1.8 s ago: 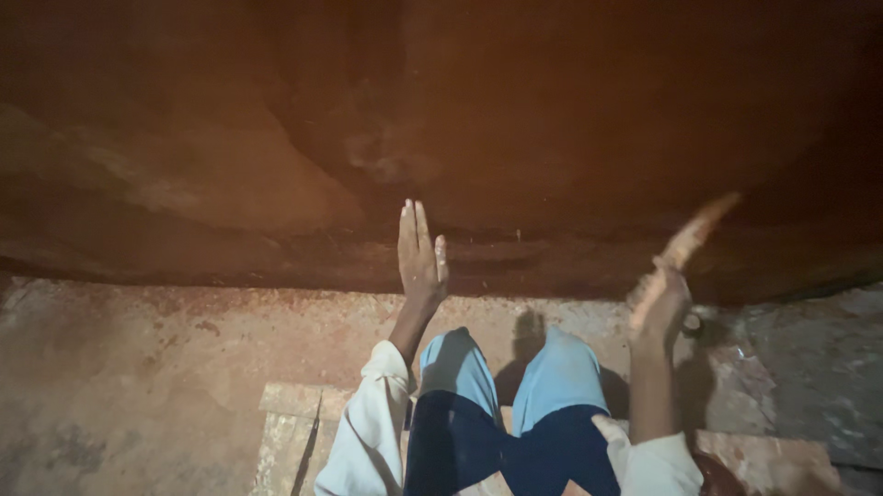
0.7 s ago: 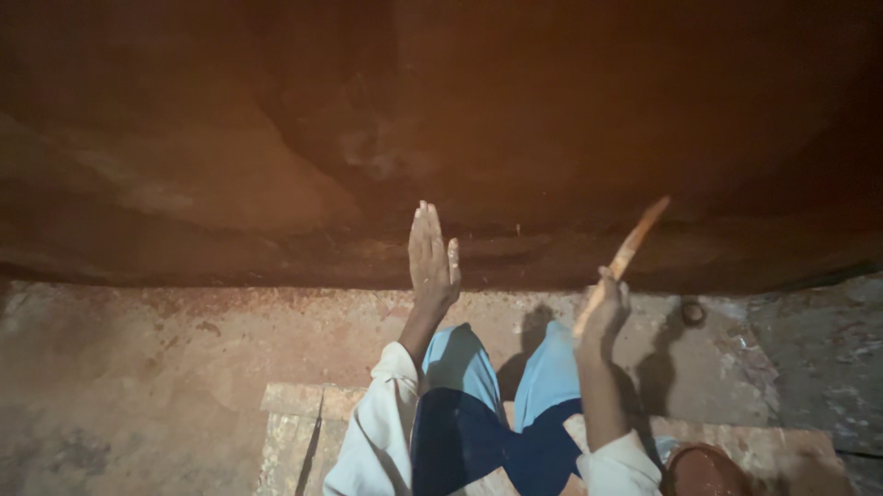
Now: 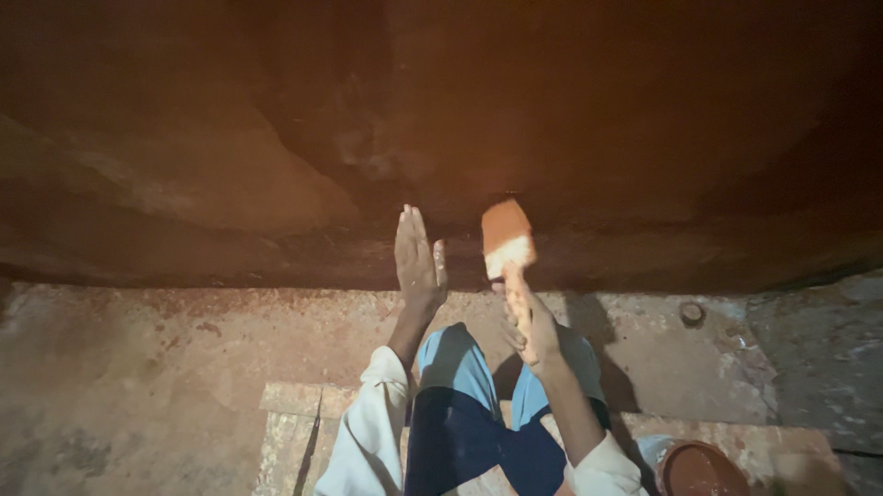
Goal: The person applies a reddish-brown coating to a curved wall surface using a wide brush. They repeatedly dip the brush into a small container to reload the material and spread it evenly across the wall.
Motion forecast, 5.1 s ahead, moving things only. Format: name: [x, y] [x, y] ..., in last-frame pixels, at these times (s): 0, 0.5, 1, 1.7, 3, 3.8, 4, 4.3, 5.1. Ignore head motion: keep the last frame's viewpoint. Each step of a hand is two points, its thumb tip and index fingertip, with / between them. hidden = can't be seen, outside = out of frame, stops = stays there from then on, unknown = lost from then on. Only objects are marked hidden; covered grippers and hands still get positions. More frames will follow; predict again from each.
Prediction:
wide paintbrush with wooden handle: [510, 262] [555, 179] [512, 255] [555, 162] [588, 252] [512, 279] [513, 262] [552, 181] [513, 197]
left hand: [438, 241]/[414, 208] [443, 238]/[422, 204] [441, 234]/[420, 201] [439, 238]/[416, 204] [426, 259]/[414, 210] [446, 236]/[429, 204] stops
right hand: [521, 287]/[496, 287] [586, 220]/[527, 212] [528, 274]/[500, 267] [581, 205]/[523, 202] [576, 263]/[576, 266] [508, 317]/[526, 296] [508, 298]/[527, 276] [541, 257]/[564, 215] [504, 258]/[532, 219]

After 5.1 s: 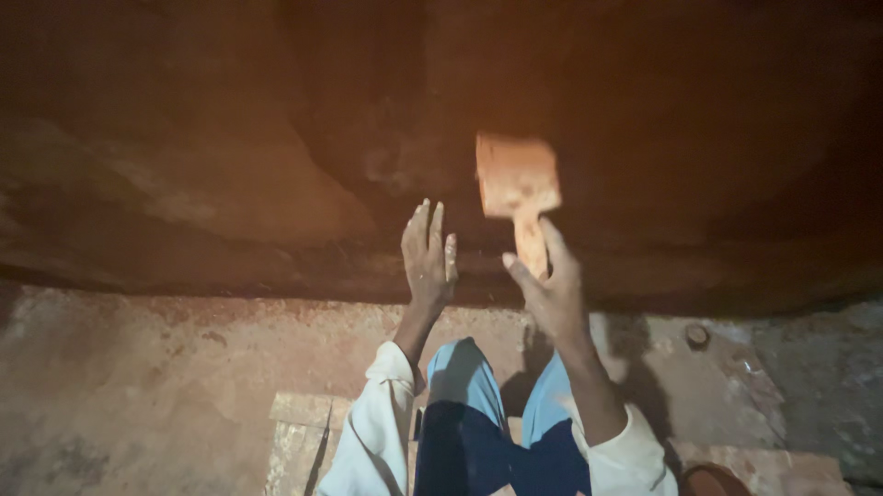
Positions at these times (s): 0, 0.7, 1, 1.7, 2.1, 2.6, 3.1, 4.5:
wide paintbrush with wooden handle: [523, 204] [514, 267] [663, 266] [679, 250] [528, 253] [573, 247] [617, 200] [555, 164]
left hand: [451, 236]/[437, 205] [439, 235]/[427, 206] [451, 235]/[439, 203] [445, 232]/[425, 198] [436, 227]/[417, 194] [461, 235]/[447, 201] [474, 238]/[459, 203] [459, 232]/[438, 199]
right hand: [513, 263]/[541, 226] [523, 293]/[509, 284] [662, 274]/[639, 267] [682, 260]/[655, 250] [548, 271]/[523, 272] [574, 259]/[566, 261] [619, 235]/[614, 233] [554, 222]/[554, 189]

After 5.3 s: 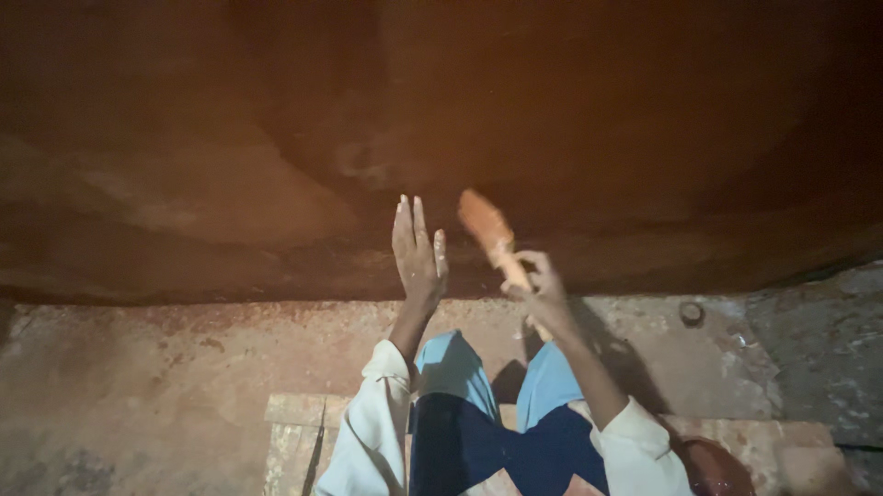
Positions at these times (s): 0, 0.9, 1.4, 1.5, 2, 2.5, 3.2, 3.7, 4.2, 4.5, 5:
wide paintbrush with wooden handle: [502, 254] [498, 241] [597, 233] [534, 235] [612, 235] [506, 259] [521, 138] [484, 268] [620, 252] [505, 249] [662, 253]
right hand: [507, 292]/[521, 260] [495, 276]/[510, 245] [574, 253]/[614, 238] [519, 269]/[544, 244] [584, 263]/[613, 249] [515, 300]/[521, 271] [523, 198]/[514, 165] [478, 300]/[491, 268] [587, 271]/[625, 248] [495, 288]/[511, 253] [620, 265]/[664, 242]

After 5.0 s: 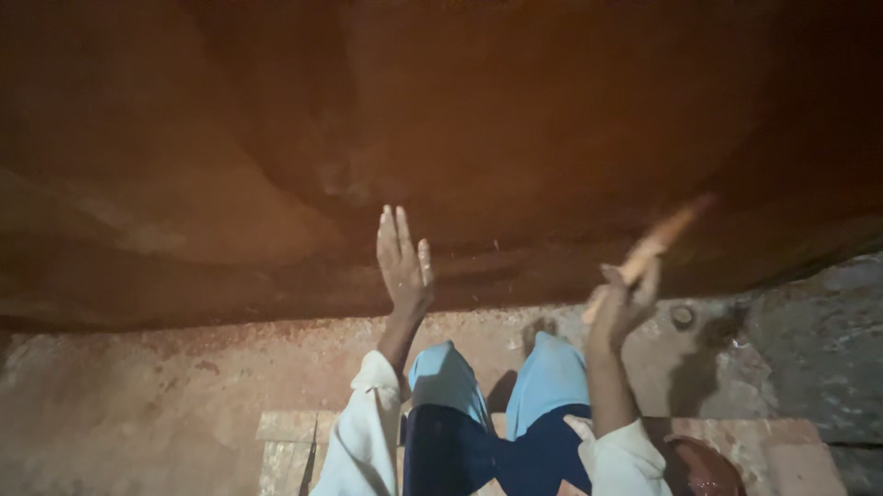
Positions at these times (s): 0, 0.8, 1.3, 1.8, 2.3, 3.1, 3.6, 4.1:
wide paintbrush with wooden handle: [644, 252] [519, 247] [523, 141] [495, 169] [479, 257] [524, 239] [612, 243] [510, 257]
left hand: [423, 237]/[398, 206] [436, 242]/[413, 211] [441, 242]/[417, 212] [444, 241]/[431, 214] [415, 254]/[395, 230] [420, 238]/[394, 211] [419, 234]/[395, 206] [430, 230]/[406, 199]
right hand: [604, 265]/[646, 241] [510, 285]/[517, 249] [515, 213]/[526, 172] [479, 225]/[493, 188] [474, 293]/[483, 265] [515, 254]/[514, 255] [596, 260]/[588, 251] [527, 277]/[513, 271]

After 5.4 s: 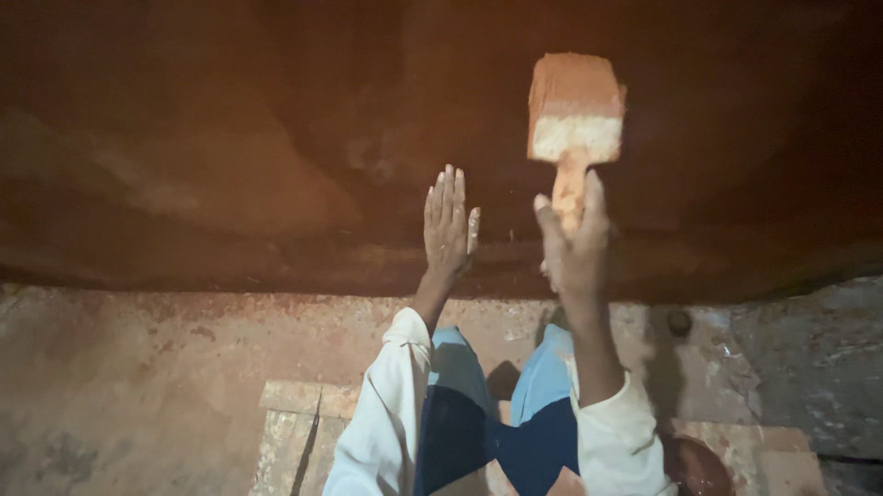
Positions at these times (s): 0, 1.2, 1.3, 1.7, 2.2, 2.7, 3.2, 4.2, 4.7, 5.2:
wide paintbrush with wooden handle: [574, 146] [498, 254] [509, 268] [681, 408] outside outside [723, 472] outside outside outside
left hand: [475, 209]/[457, 173] [451, 246]/[424, 213] [460, 284]/[434, 250] [546, 367]/[552, 369] [617, 382]/[613, 388] [637, 410]/[634, 407] [673, 431]/[667, 425] [669, 410]/[663, 404] [669, 406]/[662, 400] [660, 413]/[658, 403]
right hand: [540, 208]/[577, 178] [491, 297]/[510, 271] [505, 315]/[527, 285] [692, 469]/[704, 424] outside outside [780, 474]/[757, 475] outside outside outside

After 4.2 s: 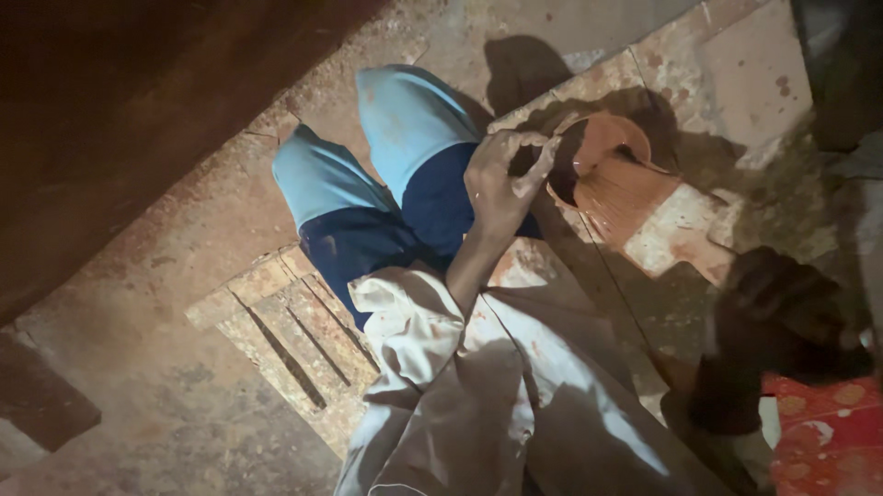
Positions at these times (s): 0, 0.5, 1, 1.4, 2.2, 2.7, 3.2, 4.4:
wide paintbrush with wooden handle: [673, 229] [683, 224] [593, 264] [579, 280] [689, 228] [656, 267] [400, 32] outside
left hand: [552, 143]/[540, 139] [548, 138]/[536, 134] [542, 151]/[536, 140] [539, 157]/[531, 146] [547, 153]/[538, 146] [540, 192]/[533, 174] outside outside
right hand: [857, 353]/[791, 320] [847, 363]/[805, 327] [585, 380]/[584, 357] [599, 428]/[591, 396] [866, 304]/[831, 279] [695, 183]/[661, 166] [372, 88]/[361, 81] outside

